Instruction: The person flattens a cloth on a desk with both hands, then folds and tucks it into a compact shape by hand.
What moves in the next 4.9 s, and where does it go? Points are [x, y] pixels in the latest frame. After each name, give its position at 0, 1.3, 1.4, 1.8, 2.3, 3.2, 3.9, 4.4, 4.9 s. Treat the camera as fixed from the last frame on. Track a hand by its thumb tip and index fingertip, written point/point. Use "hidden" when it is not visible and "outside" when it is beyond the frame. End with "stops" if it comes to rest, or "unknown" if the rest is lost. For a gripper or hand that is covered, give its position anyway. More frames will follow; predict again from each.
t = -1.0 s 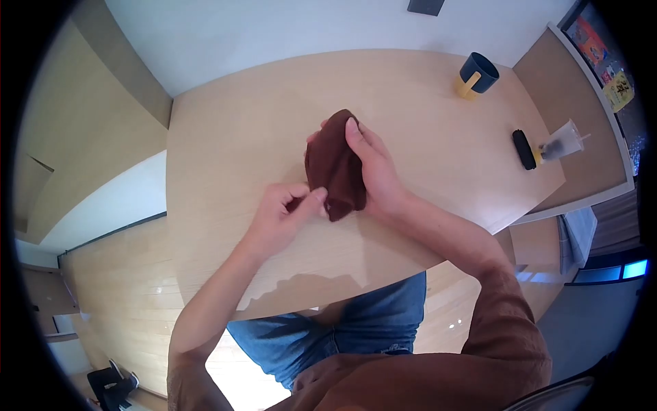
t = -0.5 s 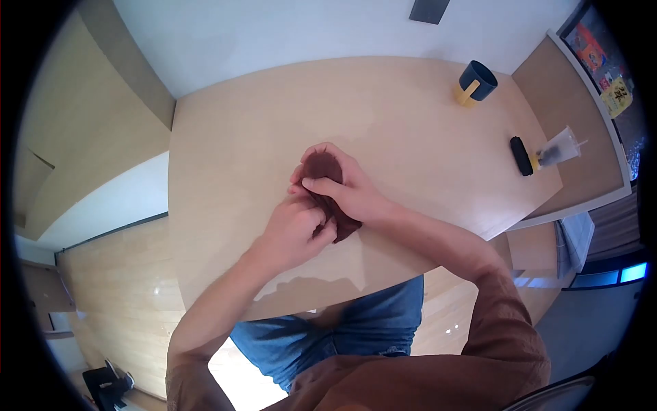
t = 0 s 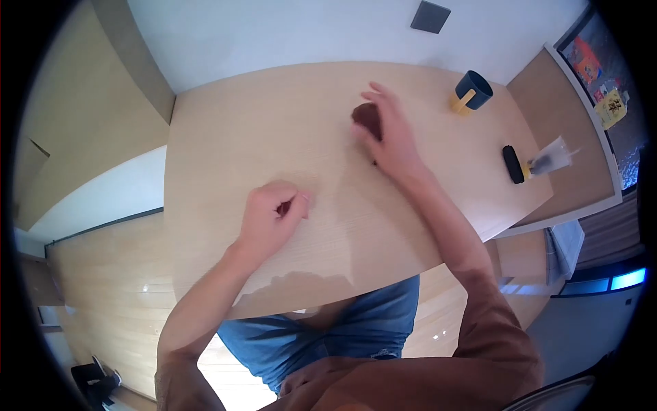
dark brown cloth: [370, 123] [307, 222] [308, 208] [382, 105] [297, 227] [327, 162] [317, 174] [314, 171] [314, 166]
left hand: [302, 195]/[299, 212] [278, 175]/[278, 197] [270, 170]/[272, 194] [253, 160]/[259, 185] [254, 165]/[257, 188] [262, 167]/[263, 180] [287, 195]/[290, 163] [281, 189]/[279, 168] [281, 188]/[288, 169]
right hand: [349, 131]/[363, 100] [313, 229]/[307, 204] [311, 214]/[306, 193] [377, 115]/[384, 108] [311, 235]/[309, 224] [338, 177]/[333, 140] [339, 188]/[338, 171] [335, 174]/[341, 160] [342, 160]/[345, 149]

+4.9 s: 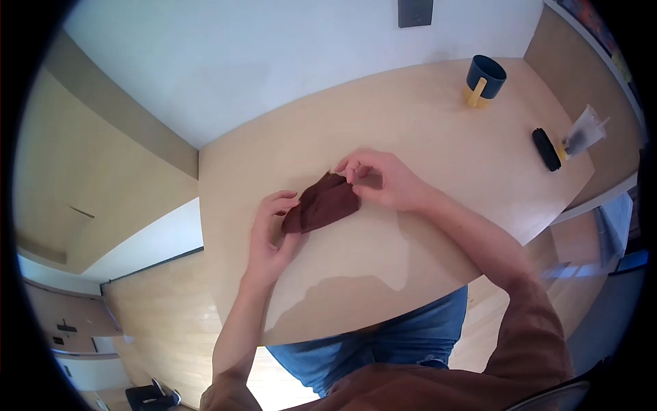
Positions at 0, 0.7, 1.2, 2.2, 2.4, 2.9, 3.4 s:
dark brown cloth: [323, 204] [322, 216] [325, 218] [325, 228] [324, 227] [316, 217] [323, 185]
left hand: [297, 230]/[298, 213] [318, 243]/[308, 228] [316, 239]/[309, 228] [309, 228]/[289, 238] [307, 225]/[289, 233] [288, 215]/[279, 202] [276, 214]/[269, 201]
right hand: [351, 193]/[353, 181] [350, 212]/[350, 204] [341, 204]/[345, 201] [334, 211]/[337, 208] [334, 209]/[327, 201] [339, 193]/[330, 167] [342, 208]/[314, 191]

